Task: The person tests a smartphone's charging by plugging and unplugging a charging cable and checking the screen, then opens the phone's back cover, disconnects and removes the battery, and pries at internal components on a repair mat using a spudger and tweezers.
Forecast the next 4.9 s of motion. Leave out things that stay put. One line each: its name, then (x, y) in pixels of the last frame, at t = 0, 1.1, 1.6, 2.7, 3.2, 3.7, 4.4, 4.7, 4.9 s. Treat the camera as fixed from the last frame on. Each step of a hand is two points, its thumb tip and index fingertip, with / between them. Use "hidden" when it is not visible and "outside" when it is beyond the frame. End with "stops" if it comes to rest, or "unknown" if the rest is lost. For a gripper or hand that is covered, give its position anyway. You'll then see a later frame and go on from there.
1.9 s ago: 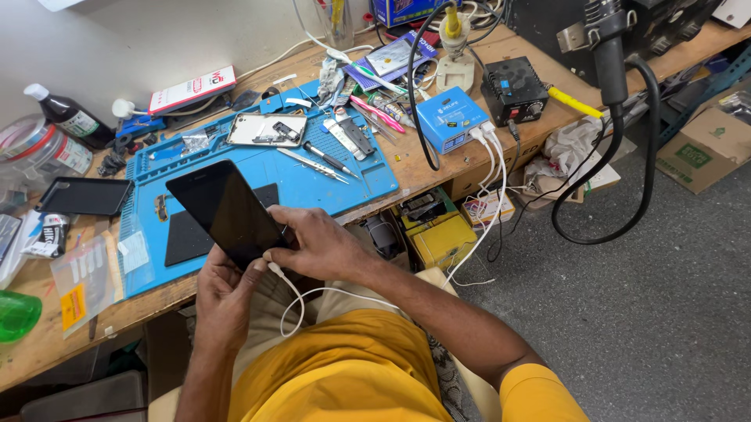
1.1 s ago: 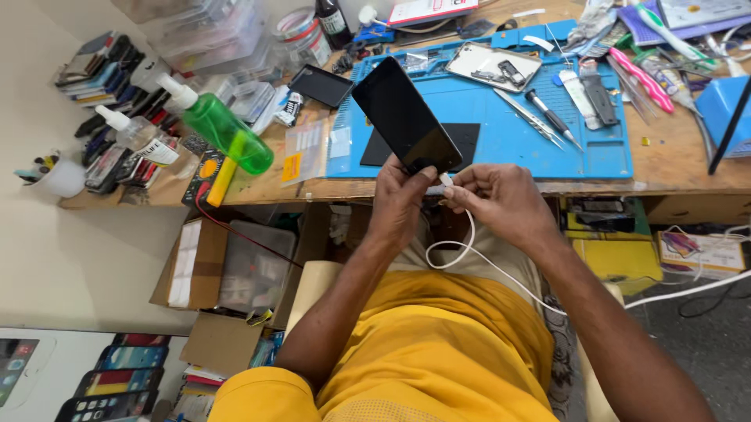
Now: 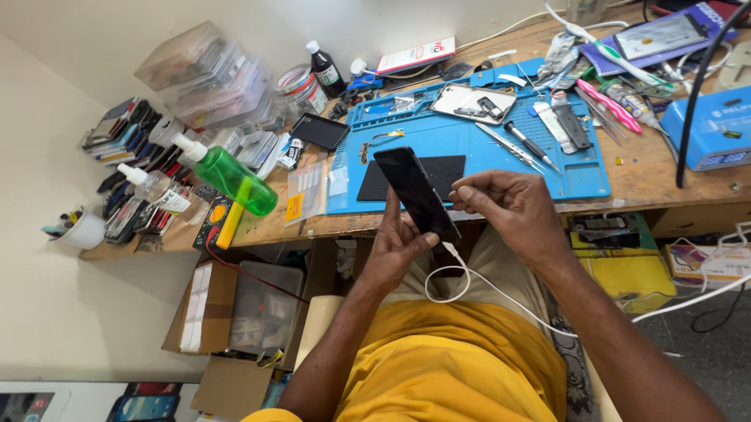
black smartphone: (417, 195) (430, 218) (419, 173) (427, 116) (441, 122) (438, 128) (423, 106) (427, 103) (428, 98)
white charging cable: (472, 272) (472, 272) (472, 272) (472, 272) (472, 272) (472, 272) (489, 249) stops
left hand: (439, 236)/(397, 169) (433, 257)/(407, 198) (424, 221)/(388, 171) (441, 165)/(406, 110) (451, 170)/(425, 113) (449, 178)/(421, 123) (445, 149)/(401, 112) (447, 146)/(404, 110) (448, 142)/(404, 109)
right hand: (466, 194)/(458, 187) (454, 210)/(450, 208) (443, 219)/(443, 193) (456, 183)/(456, 163) outside outside (453, 163)/(462, 164) (457, 160)/(465, 164) (458, 157)/(466, 160)

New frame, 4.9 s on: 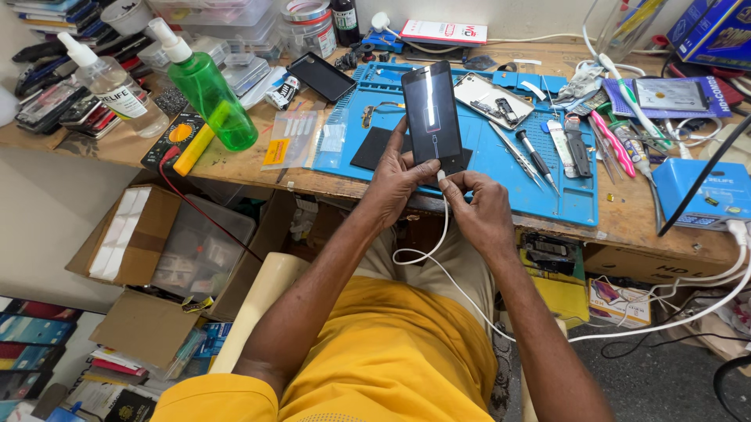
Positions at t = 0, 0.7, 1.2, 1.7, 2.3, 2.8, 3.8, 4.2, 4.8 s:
black smartphone: (432, 115) (440, 109) (455, 105) (481, 110) (488, 104) (489, 105) (497, 101) (495, 101) (485, 100)
white charging cable: (434, 260) (439, 257) (449, 255) stops
left hand: (437, 165)/(406, 115) (446, 160)/(416, 108) (459, 158)/(425, 100) (475, 171)/(448, 100) (477, 166)/(454, 93) (478, 167)/(453, 95) (483, 165)/(463, 89) (490, 161)/(471, 88) (478, 160)/(459, 91)
right hand: (442, 182)/(447, 185) (451, 179)/(455, 182) (476, 160)/(475, 155) (484, 169)/(488, 147) (488, 163)/(492, 144) stops

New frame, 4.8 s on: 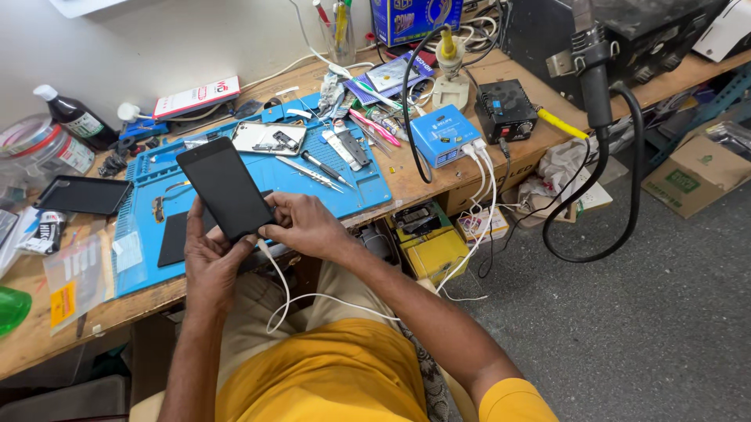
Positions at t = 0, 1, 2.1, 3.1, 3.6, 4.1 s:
black smartphone: (227, 189) (236, 201) (257, 206) (248, 204) (238, 198) (240, 201)
left hand: (252, 237)/(203, 191) (251, 251)/(217, 191) (260, 256)/(238, 192) (261, 255)/(220, 194) (261, 250)/(199, 199) (262, 251)/(199, 200)
right hand: (263, 233)/(262, 214) (274, 197)/(267, 195) (282, 189)/(279, 196) (277, 202)/(268, 208) (274, 240)/(262, 216) (274, 241)/(266, 220)

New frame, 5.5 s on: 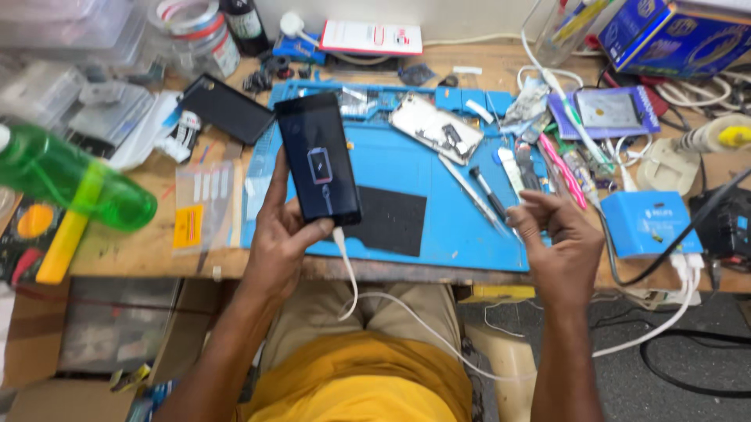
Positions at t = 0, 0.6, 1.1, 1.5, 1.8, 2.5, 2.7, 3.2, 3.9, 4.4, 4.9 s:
black smartphone: (318, 161) (306, 142) (314, 142) (317, 139) (318, 137) (322, 136) (323, 138) (327, 135) stops
white phone cover holding small parts: (435, 128) (435, 128) (444, 97) (423, 36) outside outside outside stops
flat red and white box: (371, 38) (371, 38) (371, 38) (371, 38) (371, 38) (371, 38) (371, 38) (371, 38) outside (375, 11) outside
left hand: (335, 224)/(286, 144) (315, 196)/(274, 129) (318, 194)/(280, 128) (320, 190)/(284, 127) (324, 187)/(284, 124) (329, 189)/(288, 123) (330, 192)/(289, 125) (330, 185)/(290, 122) (335, 186)/(292, 117) stops
right hand: (511, 208)/(523, 191) (476, 169)/(478, 157) (479, 124)/(476, 115) (475, 104)/(477, 95) (509, 39)/(506, 41) (477, 47)/(475, 43) (458, 57)/(462, 50) (474, 13)/(467, 5) outside (390, 17)/outside outside

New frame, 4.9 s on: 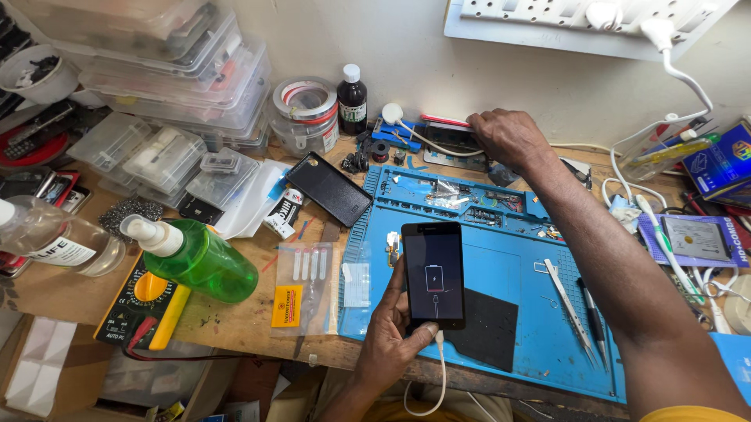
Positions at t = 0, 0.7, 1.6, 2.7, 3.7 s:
black smartphone: (433, 275) (433, 276) (440, 277) (437, 276) (406, 277)
flat red and white box: (452, 122) (475, 92) (458, 136) (473, 150) (473, 150)
grey phone with round camera: (453, 136) (472, 104) (444, 157) (487, 166) hidden
left hand: (434, 330)/(398, 257) (434, 329)/(398, 257) (437, 330)/(403, 256) (434, 330)/(400, 257) (419, 334)/(378, 265)
right hand: (474, 127)/(481, 127) (500, 121)/(508, 112) (458, 162)/(472, 139) (414, 142)/(419, 144) (544, 352)/(547, 337)

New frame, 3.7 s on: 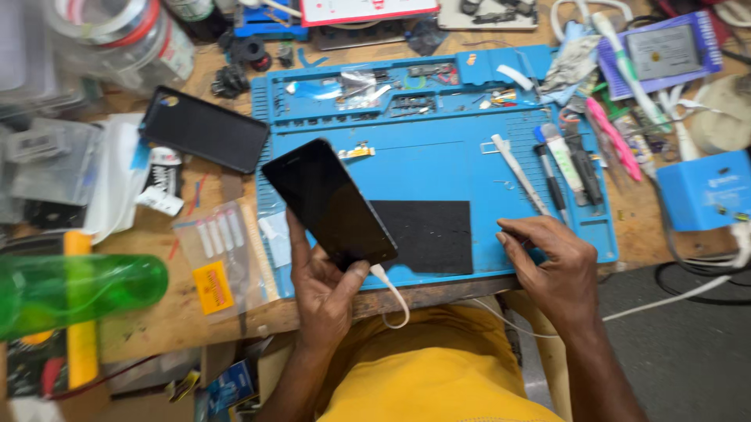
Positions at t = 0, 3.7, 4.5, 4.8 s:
black smartphone: (330, 207) (361, 164) (343, 183) (337, 179)
white charging cable: (405, 314) hidden (433, 334) (435, 330)
left hand: (363, 266)/(293, 204) (405, 201)/(354, 169) (386, 228)/(347, 192) (385, 228)/(338, 187)

